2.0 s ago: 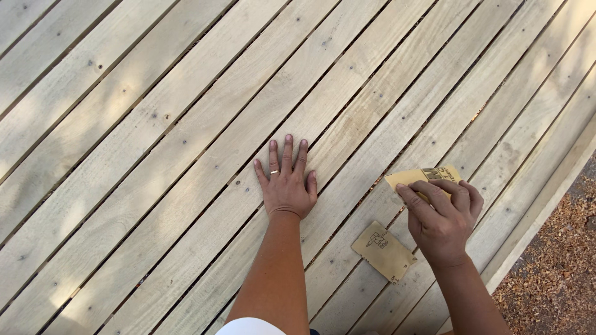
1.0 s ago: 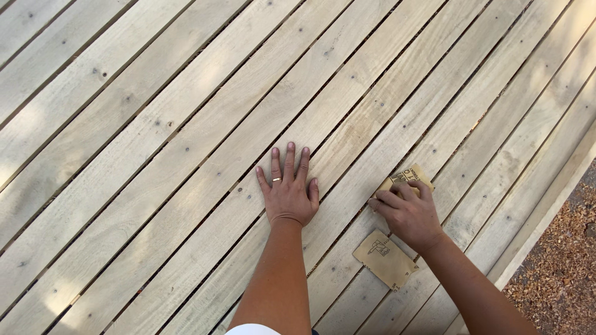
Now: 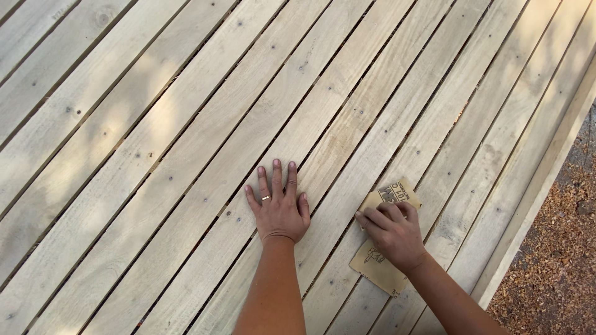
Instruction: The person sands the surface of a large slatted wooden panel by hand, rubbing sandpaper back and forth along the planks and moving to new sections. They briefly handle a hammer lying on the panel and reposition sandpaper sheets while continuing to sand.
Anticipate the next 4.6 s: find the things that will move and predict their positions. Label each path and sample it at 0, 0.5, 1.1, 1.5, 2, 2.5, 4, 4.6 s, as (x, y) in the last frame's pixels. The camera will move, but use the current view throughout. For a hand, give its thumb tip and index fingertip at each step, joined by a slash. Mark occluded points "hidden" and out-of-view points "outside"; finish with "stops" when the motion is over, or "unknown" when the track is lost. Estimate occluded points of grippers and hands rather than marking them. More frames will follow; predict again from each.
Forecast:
creased sandpaper sheet, tan back and dark grit: (389, 198) (390, 197) (392, 198) (404, 183) (399, 180) (399, 184) (400, 185) (454, 224)
right hand: (370, 218)/(362, 209) (373, 214)/(363, 206) (375, 212)/(366, 203) (378, 206)/(370, 200) (386, 203)/(371, 198) (380, 204)/(372, 199) (379, 208)/(368, 201) (449, 238)/(454, 226)

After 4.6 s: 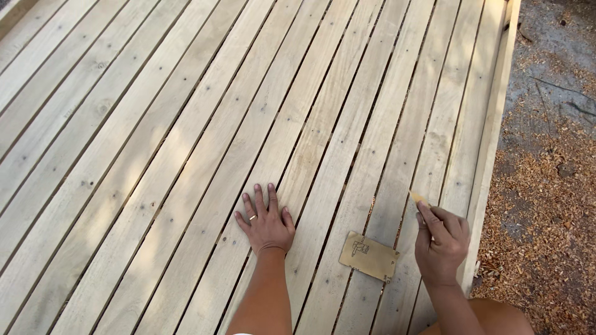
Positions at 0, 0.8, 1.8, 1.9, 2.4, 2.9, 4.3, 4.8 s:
creased sandpaper sheet, tan back and dark grit: (420, 201) (372, 247) (341, 175) (340, 179) (349, 192) (341, 196) (351, 183) (343, 202)
left hand: (284, 210)/(270, 185) (377, 250)/(372, 247) (342, 181)/(335, 182) (343, 185)/(337, 181) (355, 197)/(353, 177) (338, 208)/(340, 188) (341, 204)/(345, 186) (341, 210)/(345, 191)
right hand: (421, 215)/(420, 202) (386, 231)/(381, 229) (365, 221)/(384, 203) (363, 222)/(382, 205) stops

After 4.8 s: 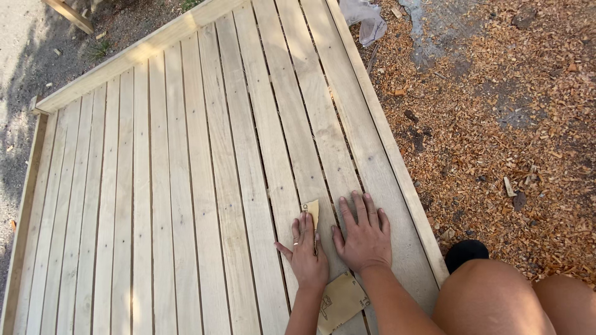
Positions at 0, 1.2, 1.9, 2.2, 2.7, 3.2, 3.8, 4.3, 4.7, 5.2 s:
creased sandpaper sheet, tan back and dark grit: (311, 216) (314, 213) (318, 229) (306, 234) (303, 233) (303, 238) (312, 239) (310, 222) (311, 222) (313, 237)
left hand: (313, 225)/(306, 204) (315, 225)/(307, 205) (319, 250)/(308, 223) (308, 243)/(297, 227) (307, 244)/(293, 230) (309, 255)/(293, 241) (317, 258)/(305, 234) (319, 252)/(305, 229) stops

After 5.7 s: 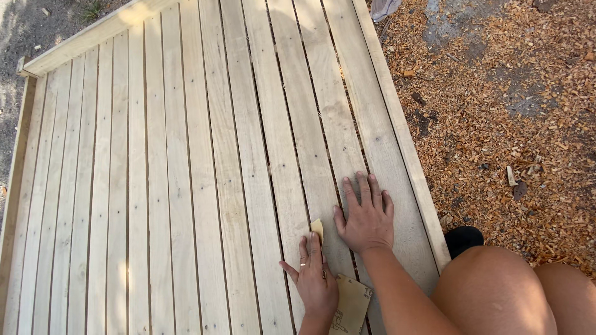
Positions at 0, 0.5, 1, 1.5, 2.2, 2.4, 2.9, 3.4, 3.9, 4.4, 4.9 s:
creased sandpaper sheet, tan back and dark grit: (318, 234) (314, 212) (314, 206) (307, 197) (319, 210) (316, 213) (316, 213) (316, 213) (316, 213) (316, 205) (298, 186)
left hand: (320, 251)/(311, 225) (319, 241)/(310, 216) (316, 240)/(308, 208) (312, 204)/(301, 188) (319, 218)/(315, 200) (299, 191)/(294, 185) (301, 187)/(295, 184) (295, 189)/(294, 190) (289, 172)/(287, 172) (335, 218)/(306, 201) (304, 204)/(292, 188)

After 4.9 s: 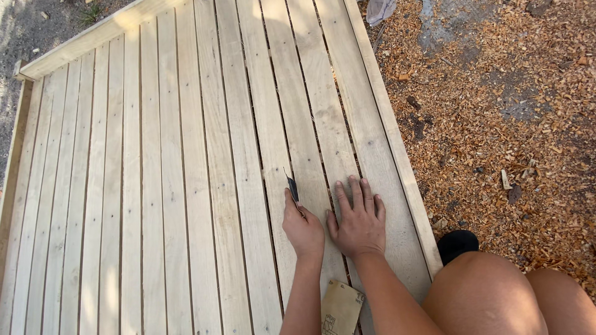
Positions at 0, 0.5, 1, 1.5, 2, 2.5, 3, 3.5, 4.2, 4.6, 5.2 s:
creased sandpaper sheet, tan back and dark grit: (292, 189) (293, 189) (299, 178) (301, 179) (301, 177) (311, 197) (278, 258) (287, 259) (283, 260) (375, 162) (375, 162)
flat sandpaper sheet, tan back and dark grit: (341, 308) (341, 308) (341, 308) (341, 308) (341, 308) (341, 308) (335, 299) (328, 254) (344, 216) (336, 216) (343, 208)
left hand: (298, 207)/(287, 191) (295, 205)/(290, 190) (304, 198)/(296, 173) (307, 200)/(303, 178) (304, 203)/(302, 177) (312, 222)/(313, 197) (272, 264)/(261, 248) (239, 250)/(228, 242) (245, 231)/(228, 219) stops
right hand: (330, 213)/(340, 182) (329, 213)/(339, 182) (330, 213)/(339, 181) (331, 213)/(340, 183) (331, 213)/(341, 182) (332, 205)/(341, 175) (344, 274)/(326, 236) (348, 252)/(335, 238) (305, 241)/(302, 224) (342, 237)/(348, 192) (345, 210)/(343, 194)

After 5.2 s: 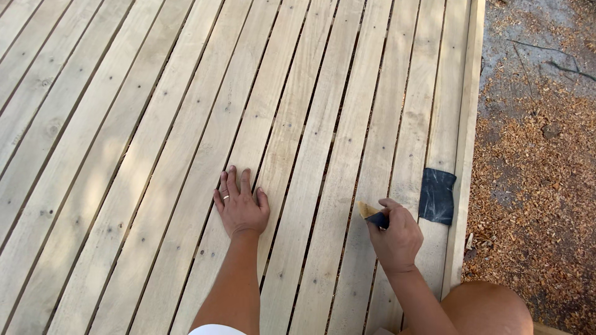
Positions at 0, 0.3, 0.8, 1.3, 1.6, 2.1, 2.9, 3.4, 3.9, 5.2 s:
flat sandpaper sheet, tan back and dark grit: (374, 216) (321, 297) (370, 116) (344, 171) (338, 269) (332, 268) (345, 179) (350, 193) (347, 282) (326, 225)
right hand: (372, 217)/(380, 205) (321, 301)/(307, 287) (363, 130)/(367, 102) (339, 187)/(342, 158) (335, 288)/(330, 249) (334, 280)/(326, 245) (345, 205)/(342, 176) (350, 215)/(349, 186) (348, 301)/(345, 266) (325, 249)/(314, 216)

